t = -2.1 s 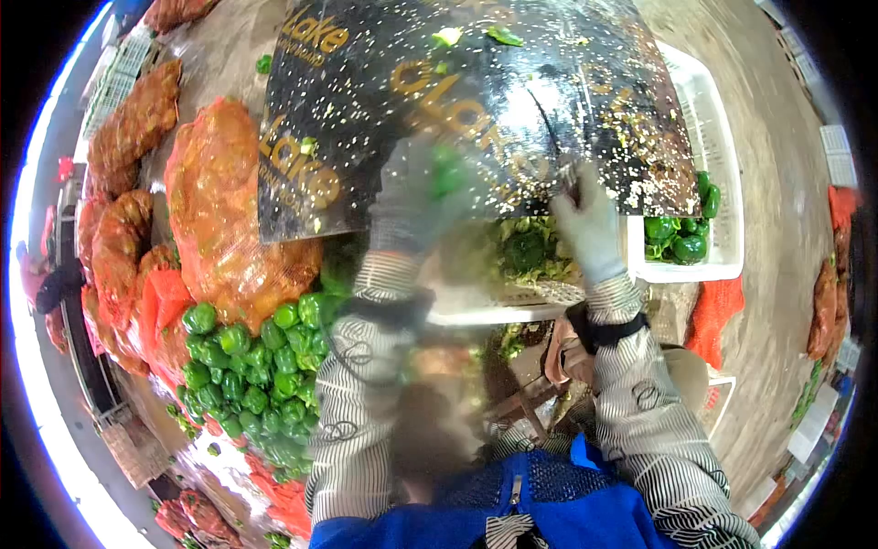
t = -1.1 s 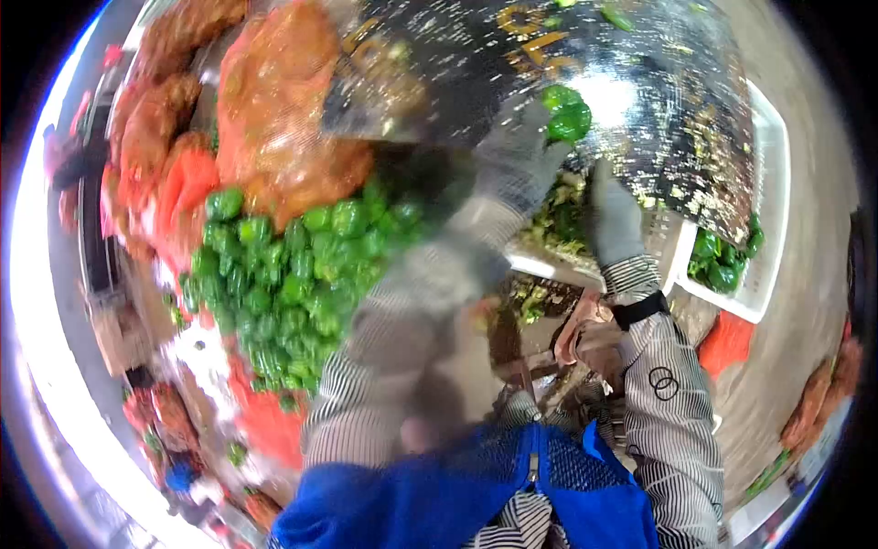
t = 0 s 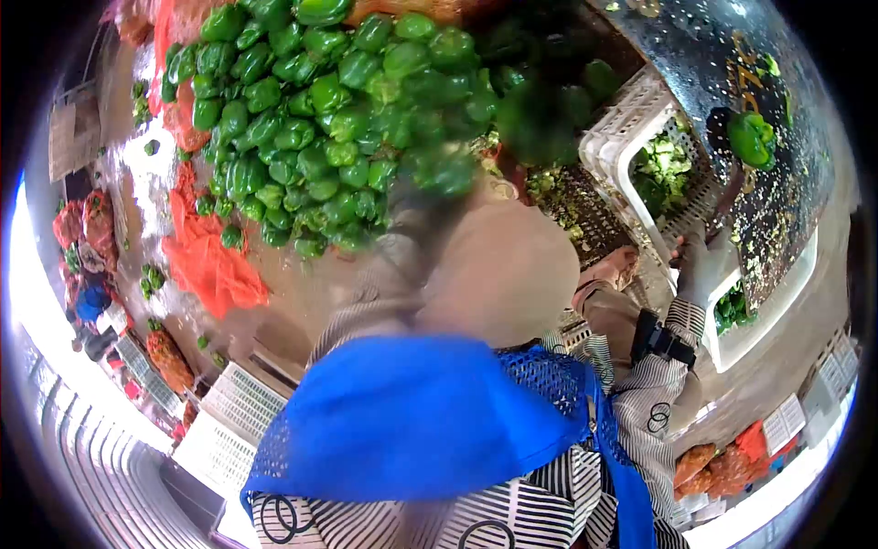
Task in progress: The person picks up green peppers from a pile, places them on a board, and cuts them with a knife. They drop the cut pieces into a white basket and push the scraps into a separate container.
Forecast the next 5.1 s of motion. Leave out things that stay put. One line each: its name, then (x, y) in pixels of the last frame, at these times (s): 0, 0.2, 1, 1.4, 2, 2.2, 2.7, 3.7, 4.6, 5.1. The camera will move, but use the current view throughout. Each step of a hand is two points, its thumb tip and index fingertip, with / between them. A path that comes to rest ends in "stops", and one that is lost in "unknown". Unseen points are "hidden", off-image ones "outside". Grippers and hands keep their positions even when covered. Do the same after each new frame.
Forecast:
knife with brown handle: (726, 200) (717, 197) hidden hidden (772, 207) (765, 239) stops
green pepper: hidden (461, 130) (713, 101) (719, 100) (753, 141) (746, 134) (810, 173) (801, 298) (798, 252) (787, 362)
left hand: (461, 177)/(431, 153) (476, 142)/(453, 105) (711, 71)/(726, 57) (719, 85)/(726, 57) (744, 168)/(765, 111) (738, 148)/(758, 103) (828, 153)/(820, 135) (794, 297)/(806, 283) (830, 230)/(820, 217) (795, 235)/(801, 214)
right hand: (693, 219)/(710, 211) (695, 218)/(698, 222) (706, 187)/(719, 180) (678, 142)/(679, 137) (773, 249)/(783, 242) (782, 215)/(794, 186) (800, 223)/(803, 202) (778, 347)/(786, 312) (786, 309)/(810, 288) (780, 348)/(789, 351)

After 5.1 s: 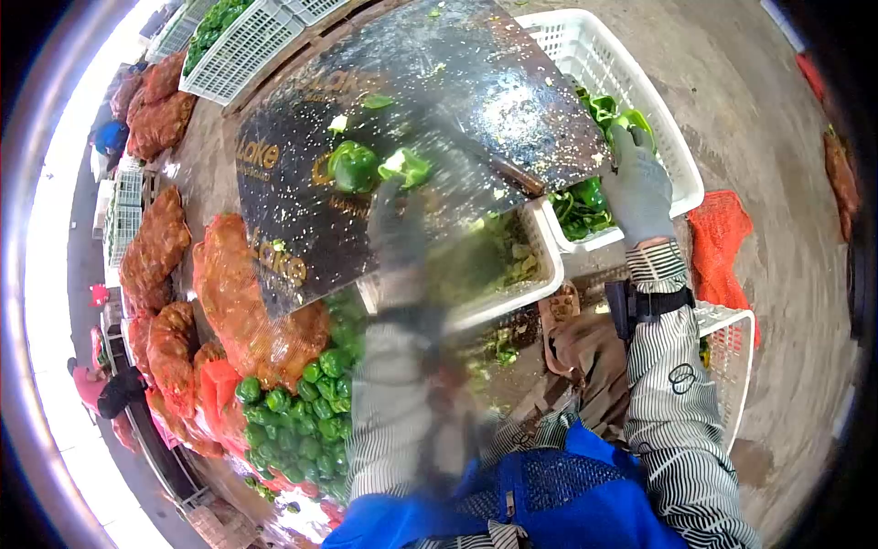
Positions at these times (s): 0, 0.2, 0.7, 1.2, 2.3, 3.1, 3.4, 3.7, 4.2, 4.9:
green pepper: (353, 167) (353, 167) (353, 167) (353, 167) (351, 164) (368, 249) (354, 285) (358, 285) (362, 289) (375, 279)
green pepper half: (405, 169) (401, 166) (436, 200) (402, 225) (613, 121) hidden hidden hidden hidden hidden
left hand: (421, 186)/(405, 171) (428, 185)/(412, 167) (437, 250)/(423, 222) (424, 260)/(396, 217) (405, 200)/(361, 176) (385, 249)/(363, 235) (269, 313)/(303, 260) (296, 290)/(335, 251) (305, 287)/(319, 265) (330, 259)/(347, 241)
right hand: (607, 154)/(615, 130) (558, 169)/(561, 152) (456, 220)/(451, 194) (433, 262)/(413, 211) (623, 130)/(632, 94) (441, 216)/(433, 183) (363, 259)/(352, 232) (350, 332)/(328, 314) (387, 303)/(386, 274) (410, 289)/(392, 264)

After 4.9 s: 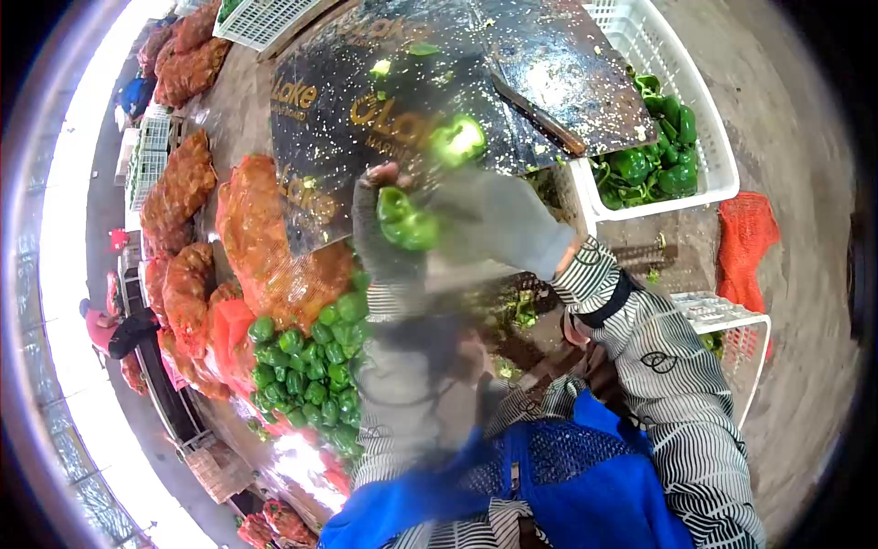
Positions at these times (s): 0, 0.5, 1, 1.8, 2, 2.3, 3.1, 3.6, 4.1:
green pepper: (406, 220) (623, 83) hidden hidden hidden hidden hidden hidden hidden
green pepper half: (458, 140) (460, 136) (473, 141) (423, 231) (376, 221) (395, 234) (454, 163) (465, 150) (461, 163)
left hand: (367, 186)/(387, 170) (466, 145)/(448, 134) (504, 153)/(483, 135) (433, 243)/(405, 207) (366, 238)/(361, 213) (358, 231)/(380, 222) (454, 189)/(445, 176) (483, 184)/(468, 160) (432, 170)/(432, 155)
right hand: (447, 224)/(431, 197) (608, 113)/(619, 92) (505, 130)/(500, 114) (405, 234)/(392, 210) (361, 255)/(351, 204) (390, 262)/(360, 215) (446, 150)/(429, 142) (472, 142)/(451, 131) (456, 159)/(441, 139)

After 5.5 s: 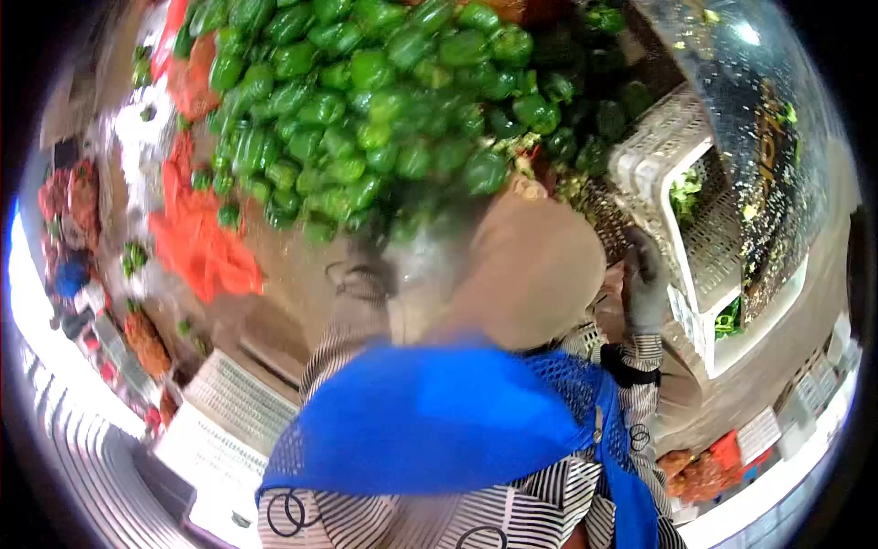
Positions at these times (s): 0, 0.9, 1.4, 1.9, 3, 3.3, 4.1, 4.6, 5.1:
knife with brown handle: hidden (778, 258) (758, 280) hidden (759, 204) (756, 212) (764, 250) (760, 230) (763, 186)
green pepper: hidden (751, 175) (758, 207) (747, 195) (770, 155) stops
left hand: (367, 212)/(363, 207) (765, 207)/(776, 164) (782, 220)/(777, 201) (757, 201)/(764, 186) (536, 60)/(535, 23) (545, 104)/(534, 44) (761, 202)/(795, 161) (762, 197)/(781, 171) (774, 184)/(778, 152)
right hand: (632, 245)/(632, 225) (764, 278)/(772, 274) (761, 284)/(760, 269) (731, 236)/(738, 233) (745, 211)/(753, 217) (745, 219)/(753, 220) (765, 252)/(770, 235) (754, 234)/(761, 231) (756, 207)/(767, 198)

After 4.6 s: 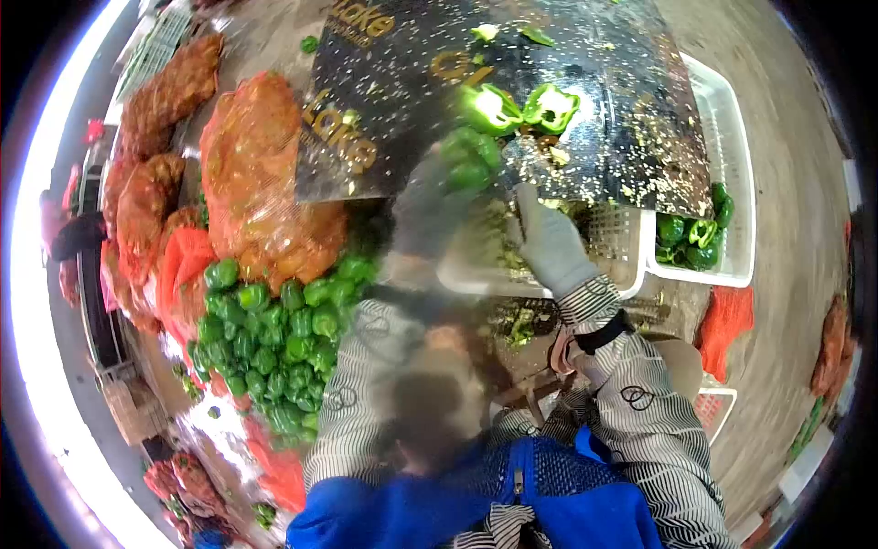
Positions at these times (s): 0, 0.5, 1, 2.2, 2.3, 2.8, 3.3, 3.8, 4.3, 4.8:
knife with brown handle: (516, 203) (486, 166) (508, 219) (507, 174) (504, 175) (490, 198) (523, 199) (551, 200) (551, 193) (503, 180)
green pepper: (469, 158) (460, 144) (447, 133) (494, 68) stops
green pepper: hidden hidden hidden (351, 274) (363, 232) (450, 151) (455, 147) (460, 103) stops
left hand: (477, 187)/(456, 146) (471, 160)/(443, 136) (434, 124)/(416, 124) (366, 276)/(334, 260) (377, 239)/(347, 214) (451, 145)/(430, 132) (452, 134)/(432, 133) (297, 197)/(280, 185) (276, 276)/(245, 278) (464, 180)/(431, 127)
right hand: (512, 218)/(524, 198) (504, 187)/(505, 161) (507, 224)/(517, 208) (512, 211)/(526, 206) (510, 215)/(523, 209) (483, 216)/(500, 207) (468, 213)/(481, 202) (545, 240)/(564, 225) (539, 237)/(567, 215) (508, 221)/(518, 218)

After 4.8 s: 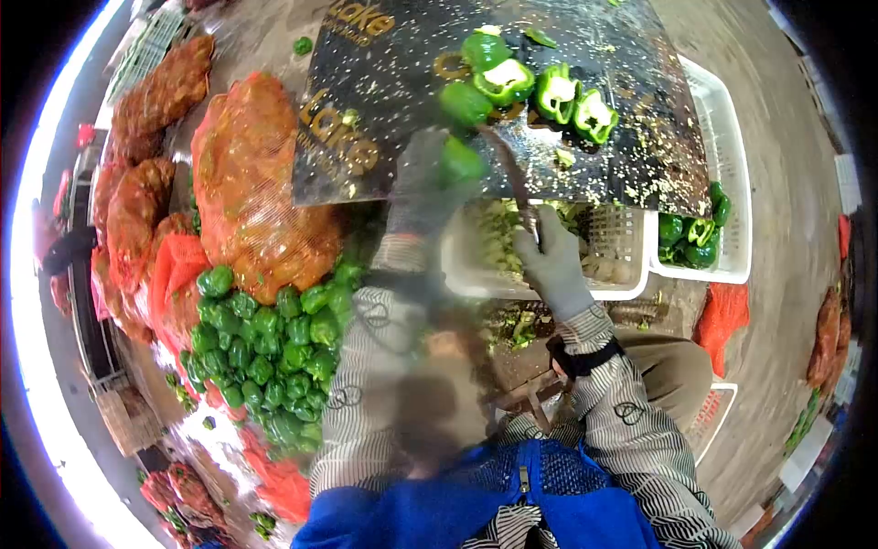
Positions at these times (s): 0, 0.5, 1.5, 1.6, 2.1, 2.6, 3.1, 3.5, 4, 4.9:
knife with brown handle: (514, 181) (519, 184) (526, 189) (524, 186) (523, 183) (520, 213) (519, 228) (518, 239) (543, 197) (549, 200)
green pepper: (460, 162) (464, 156) (476, 102) stops
green pepper: hidden hidden hidden hidden (359, 297) (460, 162) (461, 161) (468, 147) (460, 116) (460, 116)
left hand: (473, 182)/(440, 127) (453, 176)/(443, 130) (327, 274)/(315, 268) (342, 288)/(329, 277) (374, 300)/(341, 283) (481, 178)/(443, 135) (468, 181)/(454, 138) (482, 135)/(452, 112) (381, 225)/(373, 219) (403, 256)/(374, 216)
right hand: (521, 223)/(529, 220) (501, 211)/(508, 199) (527, 231)/(536, 230) (528, 229)/(536, 229) (527, 224)/(538, 223) (512, 222)/(527, 213) (501, 221)/(506, 204) (517, 257)/(527, 239) (539, 237)/(560, 220) (544, 242)/(551, 231)

